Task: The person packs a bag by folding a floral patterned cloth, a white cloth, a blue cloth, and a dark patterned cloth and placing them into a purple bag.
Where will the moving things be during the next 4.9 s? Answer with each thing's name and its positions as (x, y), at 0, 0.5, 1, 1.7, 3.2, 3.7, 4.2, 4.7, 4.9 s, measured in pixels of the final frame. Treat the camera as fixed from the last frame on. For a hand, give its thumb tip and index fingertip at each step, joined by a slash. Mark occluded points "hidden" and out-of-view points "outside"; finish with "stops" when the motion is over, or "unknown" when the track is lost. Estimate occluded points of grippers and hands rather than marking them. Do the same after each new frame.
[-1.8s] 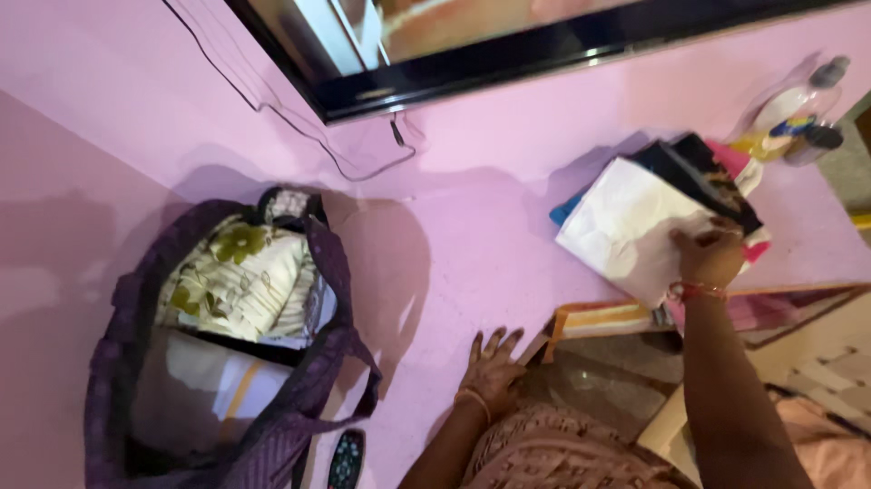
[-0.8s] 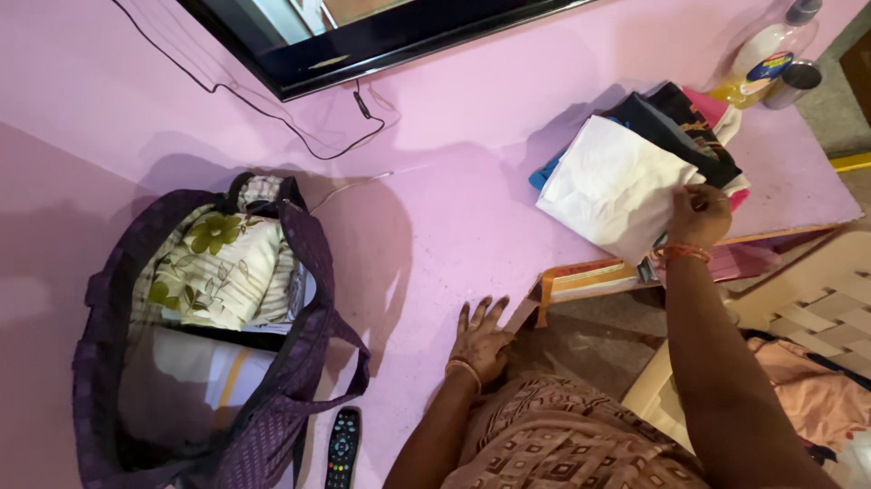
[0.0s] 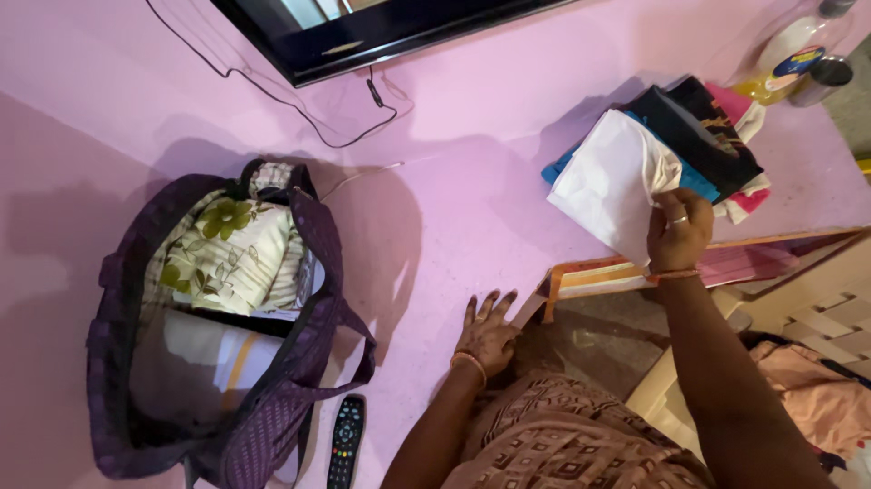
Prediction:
white cloth: (615, 183) (637, 183) (569, 309) (526, 388) (463, 286) (472, 291) (467, 295) (463, 288) (464, 284)
left hand: (510, 346)/(516, 338) (512, 345)/(520, 330) (520, 355)/(520, 330) (395, 384)/(391, 372) (418, 289)/(392, 273) (426, 308)/(419, 290) (421, 311)/(404, 291) (428, 322)/(405, 298) (425, 314)/(405, 293)
right hand: (662, 204)/(659, 196) (656, 215)/(656, 213) (559, 334)/(549, 320) (684, 334)/(690, 304) (485, 260)/(490, 228) (495, 257)/(487, 240) (498, 261)/(498, 229) (521, 305)/(512, 258) (525, 301)/(506, 265)

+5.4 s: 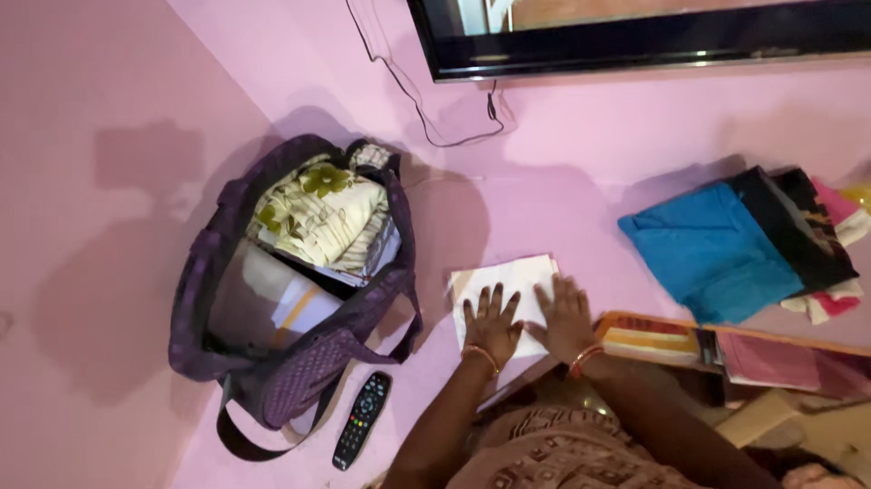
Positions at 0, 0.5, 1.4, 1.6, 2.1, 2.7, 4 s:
white cloth: (508, 302) (510, 304) (513, 347) (551, 305) (313, 208) (290, 292) (272, 332)
left hand: (521, 324)/(517, 291) (531, 373)/(517, 322) (439, 365)/(427, 346) (373, 404)/(364, 391) (266, 476)/(221, 468) (298, 460)/(248, 451) (331, 462)/(304, 442)
right hand: (528, 324)/(543, 284) (530, 344)/(519, 312) (521, 351)/(512, 336) (580, 305)/(579, 299) (309, 242)/(327, 225) (249, 339)/(232, 332) (411, 353)/(403, 335)

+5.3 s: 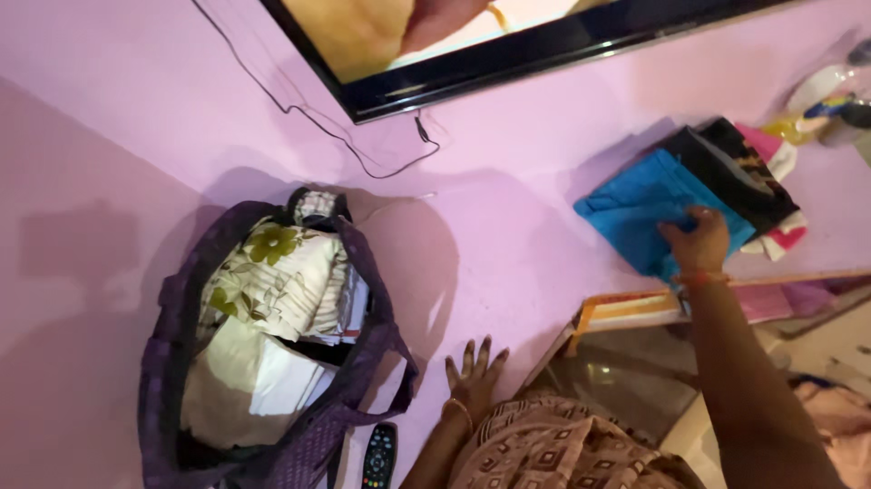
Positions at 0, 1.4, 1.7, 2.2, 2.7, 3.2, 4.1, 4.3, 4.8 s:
blue cloth: (660, 212) (504, 348) (478, 377) (463, 374) (446, 372) (489, 336) (497, 316) (498, 315) (495, 325)
left hand: (511, 398)/(505, 349) (494, 378)/(501, 359) (504, 444)/(503, 403) unknown
right hand: (657, 225)/(679, 212) (554, 372)/(541, 355) (480, 381)/(469, 367) unknown

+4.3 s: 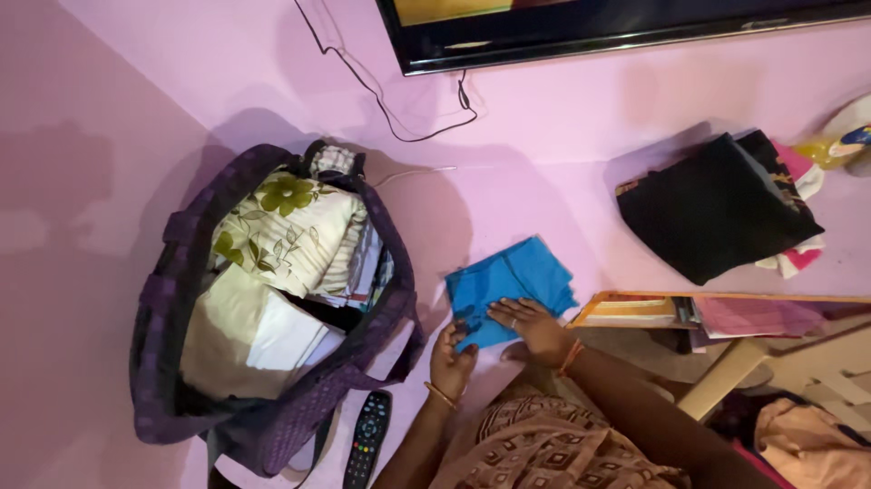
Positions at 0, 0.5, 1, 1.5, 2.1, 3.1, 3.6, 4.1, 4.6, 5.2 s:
blue cloth: (509, 289) (504, 297) (533, 252) (291, 250) (315, 283) (307, 317) (286, 325) (257, 337) stops
dark patterned cloth: (716, 204) (716, 204) (716, 204) (716, 204) (716, 204) (716, 204) (716, 204) (716, 204) (716, 204) (696, 199)
left hand: (476, 350)/(470, 321) (464, 339)/(456, 323) (411, 402)/(397, 378) (258, 436)/(244, 425) (250, 440)/(235, 432) (264, 378)/(251, 381) (266, 379)/(251, 381) (412, 453)/(427, 428) (542, 349)/(530, 290) (549, 346)/(544, 280)
right hand: (504, 362)/(492, 312) (502, 342)/(484, 324) (556, 243)/(563, 240) (274, 229)/(310, 223) (289, 327)/(253, 319) (285, 319)/(263, 280) (270, 331)/(281, 287) (397, 322)/(388, 301) (646, 286)/(656, 272) (683, 190)/(712, 194)

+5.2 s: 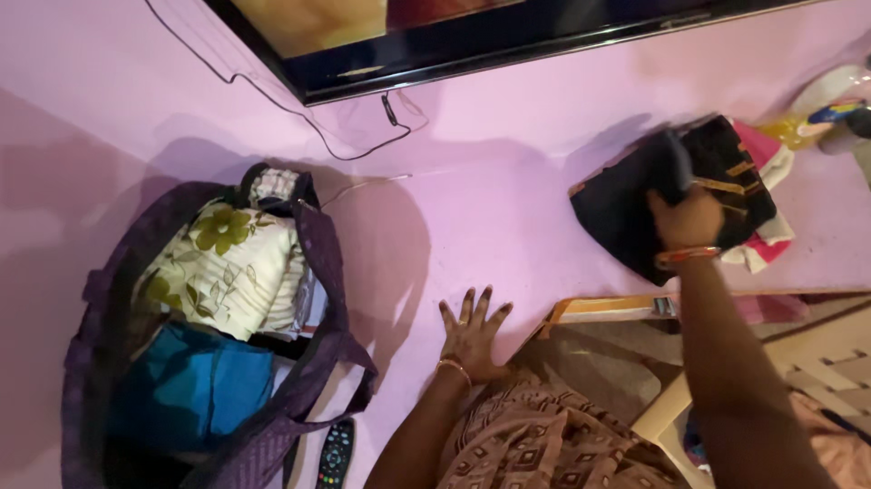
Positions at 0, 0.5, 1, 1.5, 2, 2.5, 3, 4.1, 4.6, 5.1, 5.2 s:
dark patterned cloth: (667, 197) (510, 272) (518, 291) (495, 279) (489, 287) (490, 284) (492, 273) (525, 270) (581, 337) (562, 261) (567, 234)
left hand: (513, 376)/(506, 303) (466, 320)/(425, 291) (482, 300)/(451, 265) (501, 320)/(464, 277) (505, 306)/(500, 275) (467, 293)/(464, 275) (508, 329)/(480, 286) (399, 356)/(381, 335) (348, 385)/(328, 337) (275, 311)/(252, 260) (277, 312)/(253, 262)
right hand: (648, 192)/(680, 193) (486, 306)/(480, 290) (527, 314)/(571, 265) (524, 265)/(559, 223) (526, 291)/(545, 243) (524, 301)/(544, 236) (546, 293)/(557, 266) (642, 282)/(646, 267) (808, 246)/(794, 240) unknown

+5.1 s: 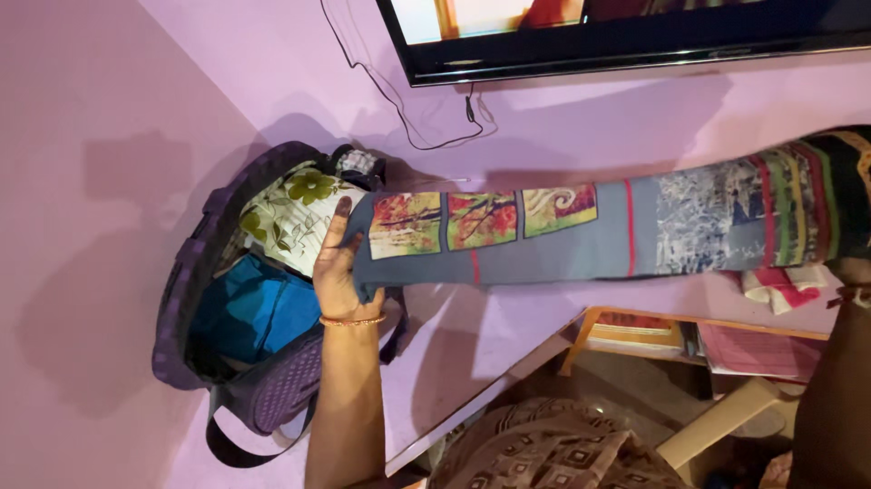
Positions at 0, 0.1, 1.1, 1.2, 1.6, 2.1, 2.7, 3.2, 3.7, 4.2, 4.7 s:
dark patterned cloth: (612, 228) (612, 218) (565, 270) (570, 271) (584, 269) (581, 272) (517, 274) (515, 280) (515, 281) (520, 285) (513, 283)
left hand: (362, 247)/(349, 205) (363, 250)/(349, 207) (454, 329)/(439, 293) (458, 295)/(442, 265) (451, 239)/(425, 222) (434, 231)/(425, 210) (523, 284)/(502, 262) (545, 269)/(538, 251) (471, 305)/(443, 281) (466, 343)/(439, 319) (455, 355)/(421, 325)

